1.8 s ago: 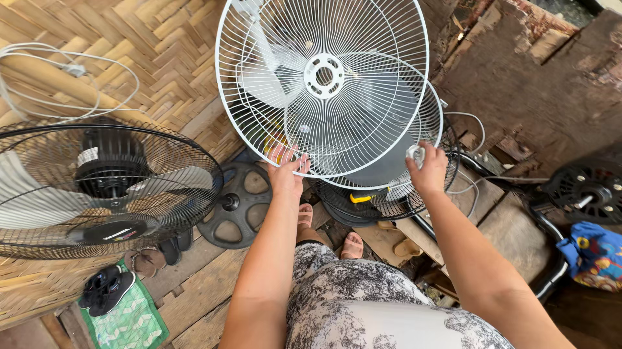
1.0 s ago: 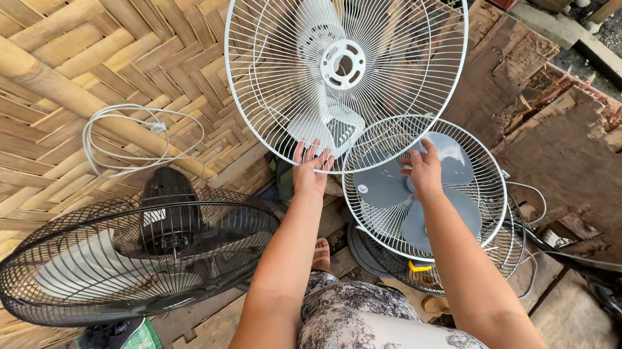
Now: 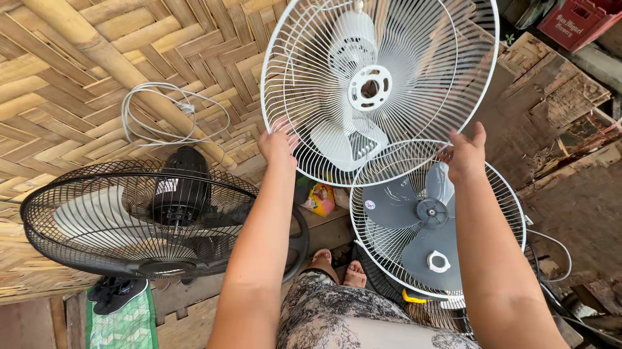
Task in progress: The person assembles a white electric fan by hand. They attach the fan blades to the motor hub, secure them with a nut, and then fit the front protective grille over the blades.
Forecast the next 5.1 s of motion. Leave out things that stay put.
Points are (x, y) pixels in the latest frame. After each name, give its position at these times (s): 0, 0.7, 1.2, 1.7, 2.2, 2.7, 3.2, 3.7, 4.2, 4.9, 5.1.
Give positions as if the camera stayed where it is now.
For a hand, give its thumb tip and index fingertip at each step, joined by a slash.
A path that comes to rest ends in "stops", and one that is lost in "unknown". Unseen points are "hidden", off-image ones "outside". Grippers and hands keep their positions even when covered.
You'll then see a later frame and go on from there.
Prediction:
white rear fan grille: (369, 88) (344, 88) (349, 74) (347, 66) (351, 64) (348, 67) (347, 69) (348, 66) (351, 63) stops
left hand: (284, 131)/(285, 117) (260, 46)/(261, 40) (265, 32)/(269, 30) (280, 25)/outside (337, 61)/(346, 21) (334, 75)/(339, 82) (347, 63)/(349, 74) (348, 61)/(350, 73) (352, 63)/(355, 73) (354, 57)/(355, 67) (355, 59)/(355, 71)
right hand: (452, 135)/(478, 126) (392, 155)/(407, 144) (392, 143)/(411, 138) (387, 134)/(408, 131) (383, 132)/(415, 133) (384, 130)/(416, 132) (385, 130)/(416, 130) (393, 122)/(424, 121) (428, 89)/(464, 66) (432, 94)/(480, 63) (413, 152)/(433, 140)

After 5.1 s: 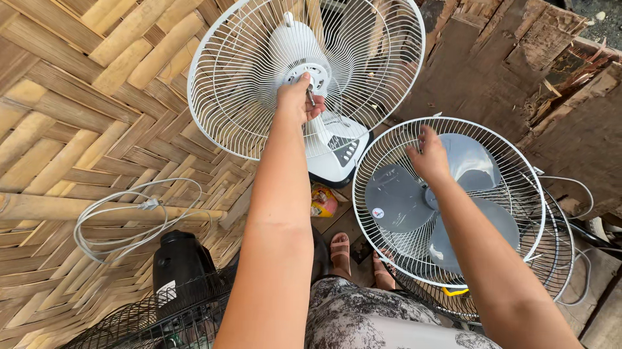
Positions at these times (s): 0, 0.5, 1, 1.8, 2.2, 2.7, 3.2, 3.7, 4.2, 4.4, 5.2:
white rear fan grille: (306, 79) (296, 74) (299, 80) (314, 83) (318, 89) (316, 81) (319, 86) (310, 81) (309, 95) (313, 82) (313, 82)
left hand: (307, 75)/(312, 86) (297, 74)/(301, 94) (297, 70)/(300, 92) (316, 80)/(320, 98) (322, 81)/(327, 94) (319, 77)/(323, 93) (316, 84)/(324, 100) (290, 121)/(294, 121) (257, 88)/(259, 82) (270, 115)/(273, 111) (381, 213)/(381, 211)
right hand: (407, 148)/(422, 127) (323, 154)/(332, 138) (318, 129)/(311, 117) (349, 158)/(359, 151) (386, 39)/outside (394, 45)/outside (387, 97)/(424, 44) (366, 135)/(372, 105) (310, 129)/(315, 98) (317, 136)/(328, 103) (459, 246)/(461, 227)

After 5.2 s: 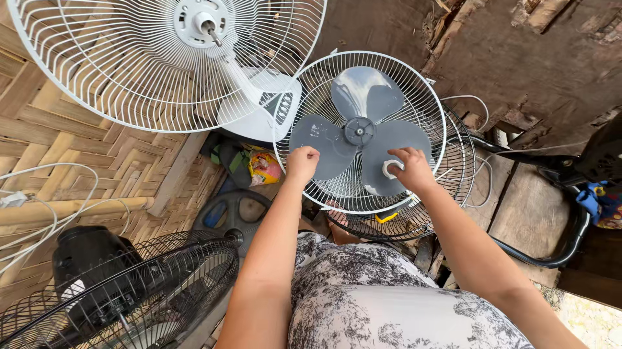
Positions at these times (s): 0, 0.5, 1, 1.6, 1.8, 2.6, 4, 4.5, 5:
white rear fan grille: (202, 21) (202, 21) (202, 21) (202, 21) (202, 21) (202, 21) (202, 21) (215, 44) (207, 36)
white plastic lock nut: (393, 169) (402, 181) (403, 181) (402, 175) (403, 168) (438, 135) (222, 55) (219, 53) (212, 43)
gray three-blade fan propeller: (360, 131) (360, 131) (369, 136) (372, 124) (370, 126) (368, 113) (332, 143) stops
left hand: (317, 157)/(318, 155) (343, 166)/(343, 179) (329, 169)/(319, 163) (334, 156)/(330, 149) (333, 162)/(329, 155) (318, 151)/(320, 147) outside (41, 14)/outside (42, 20)/(50, 11)
right hand: (390, 170)/(389, 152) (402, 190)/(399, 173) (406, 195)/(402, 173) (397, 186)/(408, 165) (400, 179)/(407, 158) (423, 146)/(447, 125) (209, 72)/(222, 44) (201, 67)/(219, 39) (197, 56)/(218, 36)

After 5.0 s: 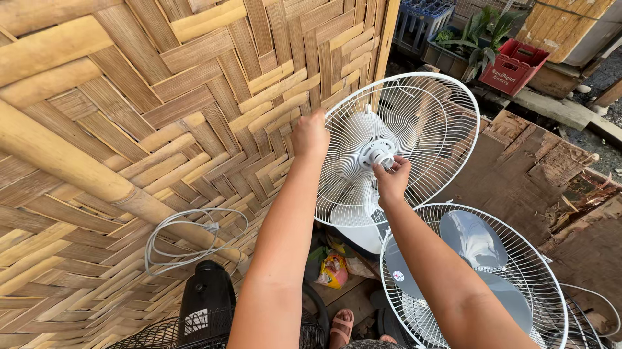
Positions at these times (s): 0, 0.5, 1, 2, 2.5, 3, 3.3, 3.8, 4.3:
white plastic lock nut: (384, 160) (381, 157) (385, 162) hidden hidden (450, 226) hidden hidden hidden
gray three-blade fan propeller: (453, 269) (453, 269) (453, 269) (453, 269) (455, 256) (468, 263) (462, 260) (459, 270) (457, 273)
left hand: (316, 126)/(322, 123) (314, 121)/(317, 113) (314, 117)/(315, 110) (314, 120)/(315, 109) (314, 113)/(310, 115) (309, 113)/(309, 106) (309, 117)/(309, 110) (313, 120)/(313, 109) (313, 124)/(314, 114)
right hand: (374, 166)/(392, 158) (372, 162)/(389, 154) (375, 164)/(393, 158) (381, 195)/(377, 189) (431, 252)/(431, 238) (431, 248)/(443, 238) (437, 235)/(448, 230) (432, 240)/(455, 235) (432, 236)/(444, 234)

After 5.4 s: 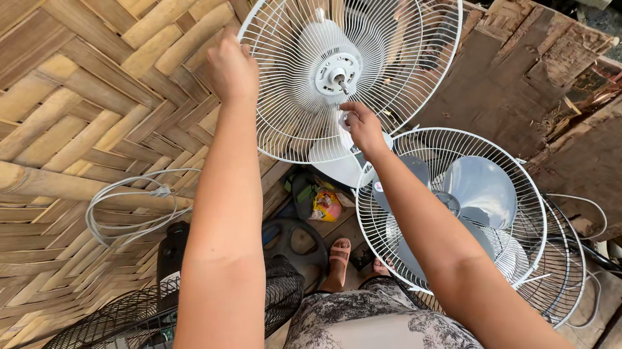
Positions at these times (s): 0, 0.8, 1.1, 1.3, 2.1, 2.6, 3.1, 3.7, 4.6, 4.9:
white plastic lock nut: (346, 121) (346, 85) (352, 105) (352, 108) (348, 96) (347, 91) (344, 82) stops
left hand: (243, 48)/(237, 43) (244, 64)/(245, 48) (242, 61)/(244, 48) (243, 63)/(244, 46) (243, 68)/(246, 57) (245, 68)/(247, 58) (243, 71)/(246, 59) stops
right hand: (348, 112)/(341, 105) (329, 86)/(347, 74) (335, 115)/(353, 91) (335, 117)/(352, 96) (334, 103)/(353, 80) (334, 103)/(354, 75) (329, 89)/(351, 74) (326, 94)/(342, 74) (330, 85)/(352, 85) (326, 89)/(350, 75)

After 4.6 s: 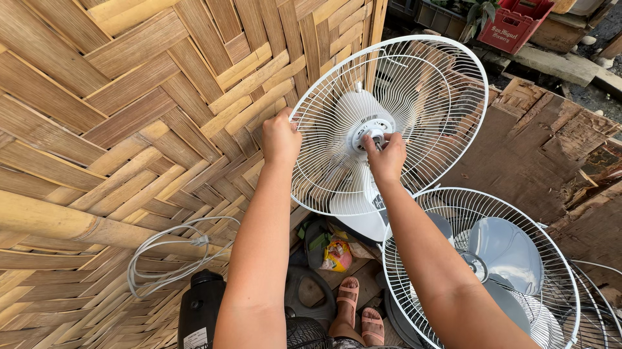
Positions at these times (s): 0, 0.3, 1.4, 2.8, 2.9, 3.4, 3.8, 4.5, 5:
right hand: (364, 139)/(384, 140) (362, 143)/(386, 133) (363, 143)/(383, 134) (363, 145)/(384, 130) (362, 143)/(384, 134) (357, 142)/(388, 133) (364, 151)/(379, 132) (359, 148)/(390, 133) (362, 153)/(379, 131)

